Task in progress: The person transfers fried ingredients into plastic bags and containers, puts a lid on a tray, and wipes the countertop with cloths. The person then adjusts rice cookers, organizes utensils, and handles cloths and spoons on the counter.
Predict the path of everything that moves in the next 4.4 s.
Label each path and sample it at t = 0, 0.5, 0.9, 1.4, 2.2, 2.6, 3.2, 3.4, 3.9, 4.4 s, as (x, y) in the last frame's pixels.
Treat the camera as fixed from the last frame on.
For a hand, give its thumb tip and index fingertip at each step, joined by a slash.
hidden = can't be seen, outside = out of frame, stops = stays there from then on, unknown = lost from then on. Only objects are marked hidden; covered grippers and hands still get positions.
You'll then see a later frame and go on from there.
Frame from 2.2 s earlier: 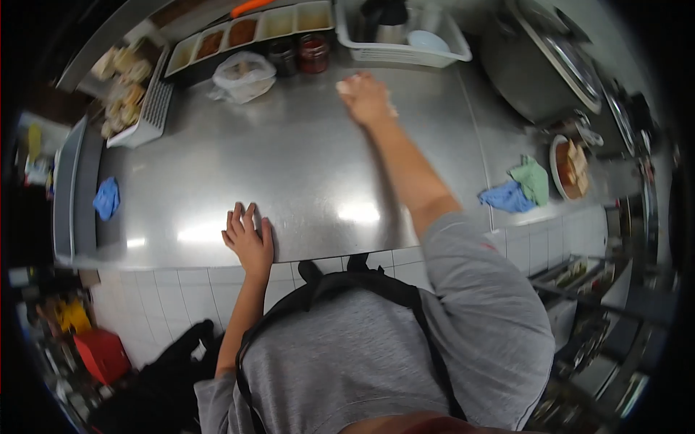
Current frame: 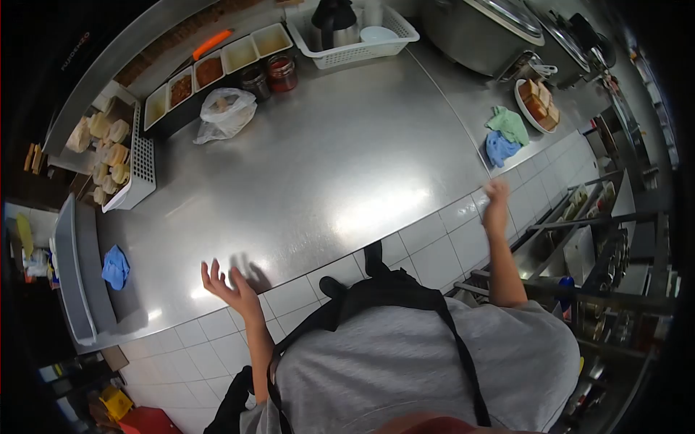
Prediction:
beige cloth: (492, 189) (438, 180) (428, 102) (244, 250) (179, 267) (435, 171) (473, 153) (458, 139) (453, 143) (422, 149)
plastic bag of food: (226, 114) (226, 114) (226, 114) (196, 128) (152, 193) (169, 148) (184, 144) stops
left hand: (232, 271)/(217, 261) (264, 239)/(249, 223) (223, 166)/(203, 156) (169, 146)/(175, 140) (103, 235)/(111, 215) (165, 174)/(150, 161) (120, 181)/(126, 184) (141, 171)/(140, 186) (415, 100)/(402, 74) (445, 136)/(444, 129)
right hand: (490, 187)/(488, 179) (445, 199)/(437, 189) (425, 107)/(426, 91) (257, 269)/(242, 268) (194, 290)/(182, 289) (425, 180)/(434, 166) (460, 159)/(470, 146) (436, 146)/(437, 129) (513, 117)/(506, 113) (527, 144)/(521, 145)

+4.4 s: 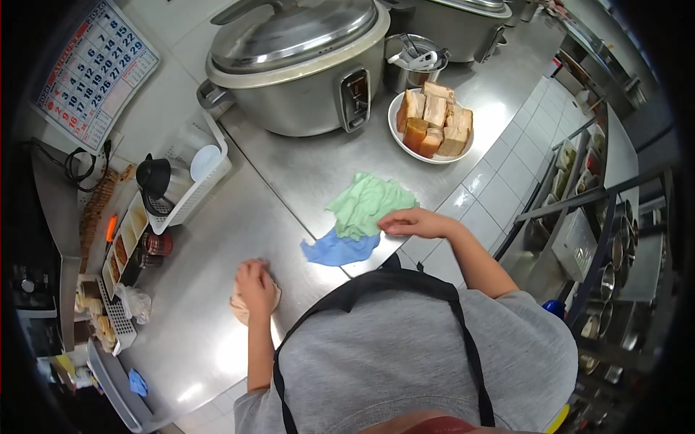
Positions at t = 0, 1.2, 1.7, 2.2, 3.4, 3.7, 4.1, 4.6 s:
beige cloth: (252, 299) (251, 319) stops
green cloth: (369, 203) (232, 250) (234, 265) stops
blue cloth: (341, 248) (258, 294) stops
white plate of pork belly: (432, 123) (334, 199) (256, 227) stops
steel pot with rice paddles: (414, 63) (414, 63) (414, 63) (415, 69) (423, 118) stops
large rice cooker with cream rim: (295, 65) (295, 65) (295, 65) (295, 65) (300, 54) (304, 55) (313, 52) (322, 44)
clear plastic cup with utensils: (418, 56) (418, 56) (418, 56) (423, 59) (431, 110) stops
left hand: (278, 269)/(275, 262) (262, 255)/(246, 246) (225, 279)/(207, 276) (202, 134)/(177, 128) (209, 97)/(197, 100) (205, 94)/(196, 94) (211, 85)/(204, 83) (222, 69)/(215, 70)
right hand: (396, 225)/(393, 224) (377, 195)/(375, 176) (331, 171)/(327, 162) (426, 85)/(437, 75) (395, 11)/(379, 5) (402, 25)/(394, 12) (410, 30)/(408, 18) (417, 29)/(419, 18)

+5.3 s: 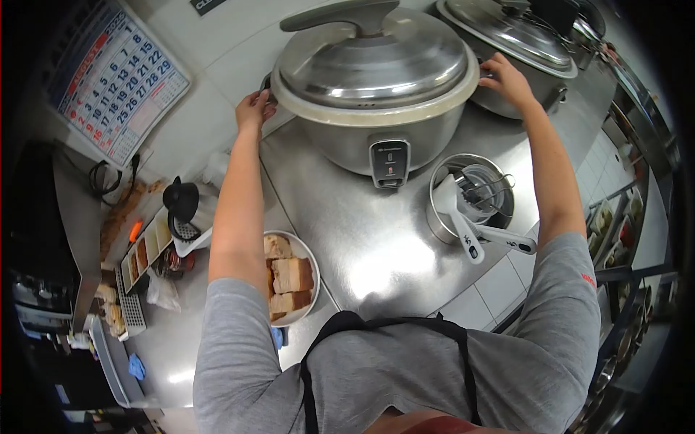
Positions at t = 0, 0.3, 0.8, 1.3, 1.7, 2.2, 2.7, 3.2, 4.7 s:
blue cloth: (278, 336) (278, 336) (278, 336) (278, 336) (278, 336) (278, 336) (278, 336) (278, 336) (224, 348)
white plate of pork belly: (286, 278) (286, 278) (286, 278) (286, 278) (286, 278) (286, 278) (286, 278) (286, 278) (272, 277)
large rice cooker with cream rim: (376, 89) (376, 92) (378, 98) (374, 83) (375, 84) (377, 82) (381, 79) (384, 113) (384, 113)
left hand: (266, 90)/(261, 93) (268, 96)/(257, 104) (242, 154)/(240, 136) (261, 88)/(259, 89) (271, 99)/(261, 86) (272, 97)/(262, 85) (277, 92)/(268, 80) (239, 154)/(222, 130) (221, 354)/(209, 350)
right hand: (480, 82)/(483, 67) (483, 85)/(483, 67) (563, 134)/(564, 119) (537, 88)/(570, 94) (518, 79)/(563, 84) (510, 74)/(557, 79) (510, 74)/(556, 77) (605, 195)/(593, 149) (300, 298)/(305, 293)

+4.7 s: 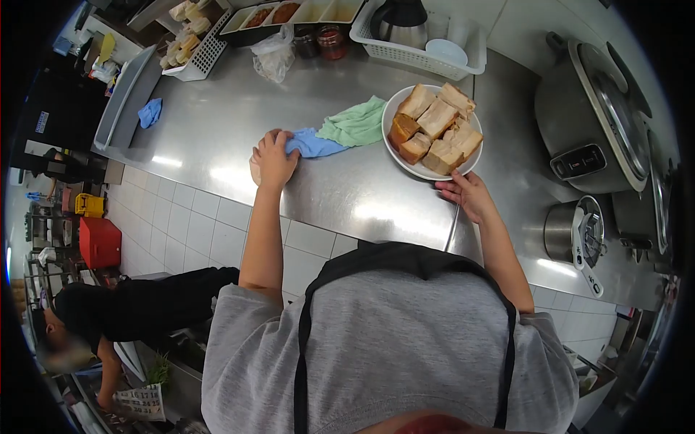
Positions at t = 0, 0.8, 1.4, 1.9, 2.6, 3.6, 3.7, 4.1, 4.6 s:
blue cloth: (311, 143) (408, 232) (485, 217) (470, 197) (468, 210) (520, 190) (508, 209) (551, 191) (500, 211)
white plate of pork belly: (432, 130) (415, 104) stops
left hand: (297, 147)/(289, 134) (414, 242)/(422, 224) (436, 198)/(437, 194) (431, 164)/(436, 157) (437, 188)/(439, 183) (450, 191)/(463, 182) (437, 212)/(450, 205) (500, 125)/(504, 107) (431, 219)/(442, 213)
right hand: (454, 168)/(449, 169) (415, 240)/(418, 224) (545, 232)/(547, 225) (524, 194)/(525, 190) (502, 249)/(510, 246) (542, 252)/(545, 250) (526, 267)/(529, 265) (607, 208)/(609, 208) (521, 275)/(525, 272)

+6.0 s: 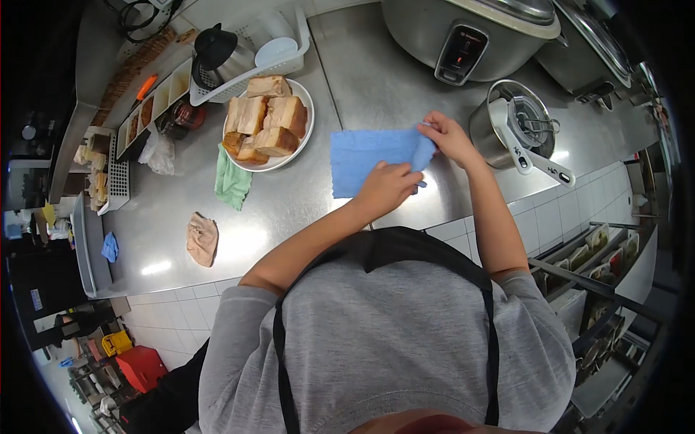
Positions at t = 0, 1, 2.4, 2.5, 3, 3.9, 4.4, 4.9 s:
blue cloth: (376, 159) (363, 159) (344, 38) (342, 52) stops
steel pot with rice paddles: (513, 125) (513, 125) (513, 125) (513, 125) (514, 129) (340, 15) (338, 18) (334, 26)
clear plastic cup with utensils: (529, 120) (529, 120) (529, 120) (529, 120) (528, 123) (346, 1) (341, 2) (335, 3)
left hand: (412, 190)/(418, 182) (318, 214)/(308, 198) (318, 214)/(308, 194) (318, 214)/(308, 197) stops
right hand: (417, 129)/(423, 131) (358, 197)/(361, 184) (326, 55)/(331, 31) (341, 74)/(345, 48) (517, 174)/(545, 167) (342, 36)/(364, 14) (355, 30)/(367, 12) (336, 11)/(335, 7)

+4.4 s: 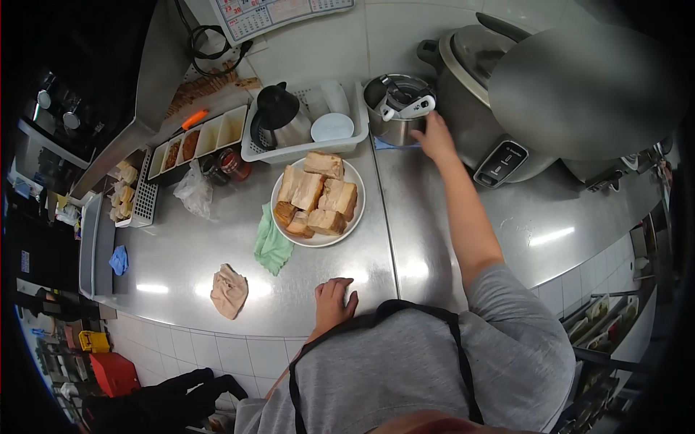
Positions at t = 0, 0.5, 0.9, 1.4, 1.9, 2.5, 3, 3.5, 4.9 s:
clear plastic cup with utensils: (404, 94) (397, 93) (392, 92) (372, 110) (419, 230) (435, 228) stops
round white lid: hidden hidden hidden (357, 118) (385, 256) (377, 271) stops
left hand: (354, 295)/(351, 282) (354, 295)/(350, 283) (351, 294)/(349, 283) (349, 302)/(347, 290) (345, 303)/(346, 296) (343, 301)/(346, 294) (374, 411)/(401, 422) (402, 433)/outside (249, 300)/(250, 295)
right hand: (413, 126)/(425, 109) (396, 100)/(395, 95) (390, 87)/(391, 84) (378, 113)/(380, 100) (415, 257)/(415, 251) (467, 253)/(482, 245) (486, 253)/(501, 246) (485, 259)/(500, 253) (388, 72)/(388, 61)

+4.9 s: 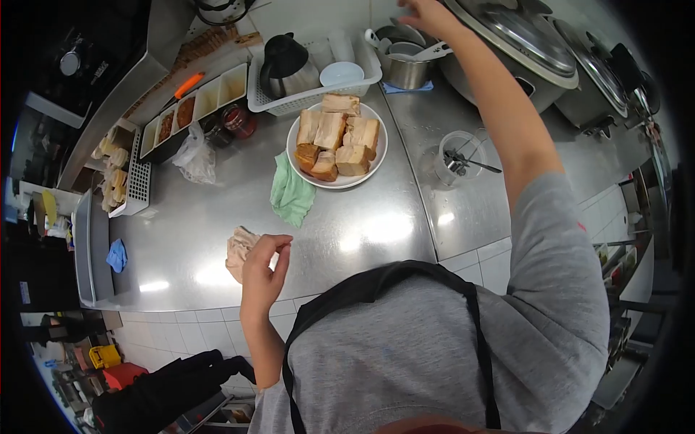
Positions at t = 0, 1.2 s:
left hand: (285, 248)/(286, 241) (331, 243)/(334, 233)
right hand: (405, 15)/(404, 6) outside

